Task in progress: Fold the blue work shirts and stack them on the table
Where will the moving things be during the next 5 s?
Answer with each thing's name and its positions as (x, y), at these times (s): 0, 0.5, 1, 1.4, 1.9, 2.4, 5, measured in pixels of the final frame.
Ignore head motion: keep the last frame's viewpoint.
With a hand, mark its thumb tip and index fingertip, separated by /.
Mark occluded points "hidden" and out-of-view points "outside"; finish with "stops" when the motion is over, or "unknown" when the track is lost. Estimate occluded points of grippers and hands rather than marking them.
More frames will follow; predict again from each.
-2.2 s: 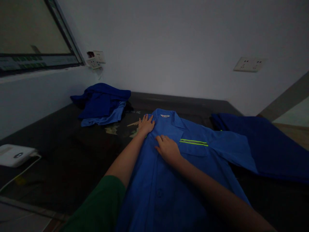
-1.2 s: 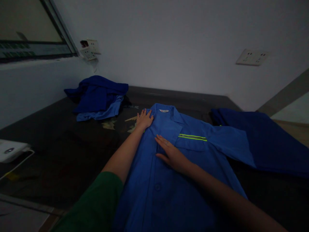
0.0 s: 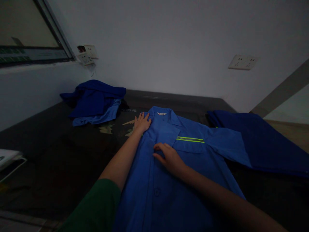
right hand: (155, 155)/(153, 150) (154, 148)/(153, 142) (155, 150)/(152, 145) (159, 152)/(153, 147) (144, 161)/(146, 143) (145, 160)/(147, 144) outside

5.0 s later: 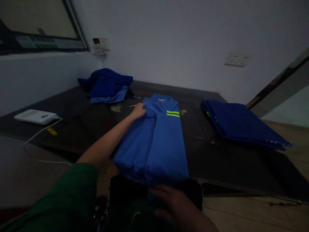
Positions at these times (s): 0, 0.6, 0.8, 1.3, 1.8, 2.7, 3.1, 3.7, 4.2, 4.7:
light blue work shirt: hidden (155, 134) (155, 132) (154, 133) (155, 130) (154, 131) (154, 132) (154, 134) (157, 127) (157, 126)
right hand: (157, 214)/(148, 190) (182, 103)/(179, 102) (175, 101)/(173, 100) (172, 103)/(172, 101) (159, 115)/(155, 117) (157, 115)/(154, 115) (160, 112)/(157, 110) (176, 105)/(178, 101) (177, 95)/(175, 94) (169, 99)/(168, 98)

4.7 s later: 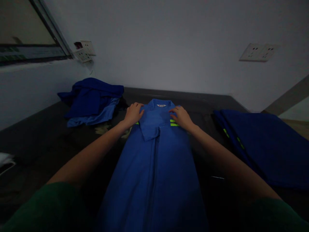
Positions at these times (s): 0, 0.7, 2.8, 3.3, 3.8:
light blue work shirt: (155, 156) (155, 183) (156, 195) (156, 203) (157, 180)
left hand: (144, 112)/(144, 108) (148, 173)/(152, 164) outside unknown
right hand: (171, 115)/(169, 113) (161, 131)/(161, 127) (180, 167)/(178, 155) (158, 140)/(159, 131) (147, 142)/(151, 128)

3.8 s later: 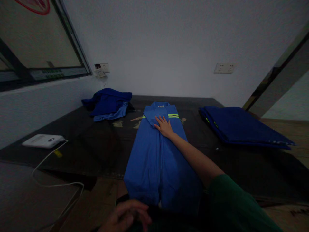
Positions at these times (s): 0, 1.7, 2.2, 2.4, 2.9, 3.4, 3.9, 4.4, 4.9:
light blue work shirt: (162, 150) (175, 175) (177, 148) (168, 143) (167, 149) (168, 147) (168, 149) (169, 145) (169, 142)
left hand: (134, 212)/(148, 208) outside/(145, 208) (144, 106)/(153, 111) (150, 114)/(153, 115) (149, 119)/(151, 117) (152, 117)/(152, 110) (164, 124)/(165, 120) (162, 133)/(165, 127) (162, 148)/(166, 140)

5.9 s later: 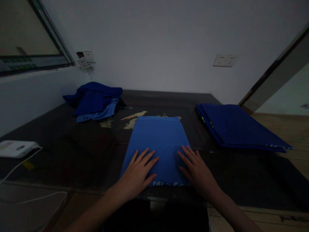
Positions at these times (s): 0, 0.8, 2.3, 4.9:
light blue work shirt: (158, 148) (159, 152) (160, 152) (236, 126)
left hand: (156, 175)/(161, 158) (140, 117)/(140, 119) (135, 123)/(135, 119) (211, 115)/(208, 109)
right hand: (180, 166)/(176, 153) (179, 117)/(179, 115) (193, 141)/(191, 134) (285, 135)/(281, 134)

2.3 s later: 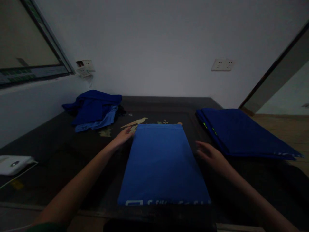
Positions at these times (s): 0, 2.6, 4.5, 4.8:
light blue work shirt: (162, 161) (240, 132) (209, 114) (209, 114)
dark blue work shirt: (92, 106) (92, 106) (89, 101) (107, 105)
left hand: (136, 133)/(136, 128) (213, 121)/(209, 114) (72, 90)/(70, 88) unknown
right hand: (196, 151)/(194, 143) (294, 143)/(290, 141) unknown

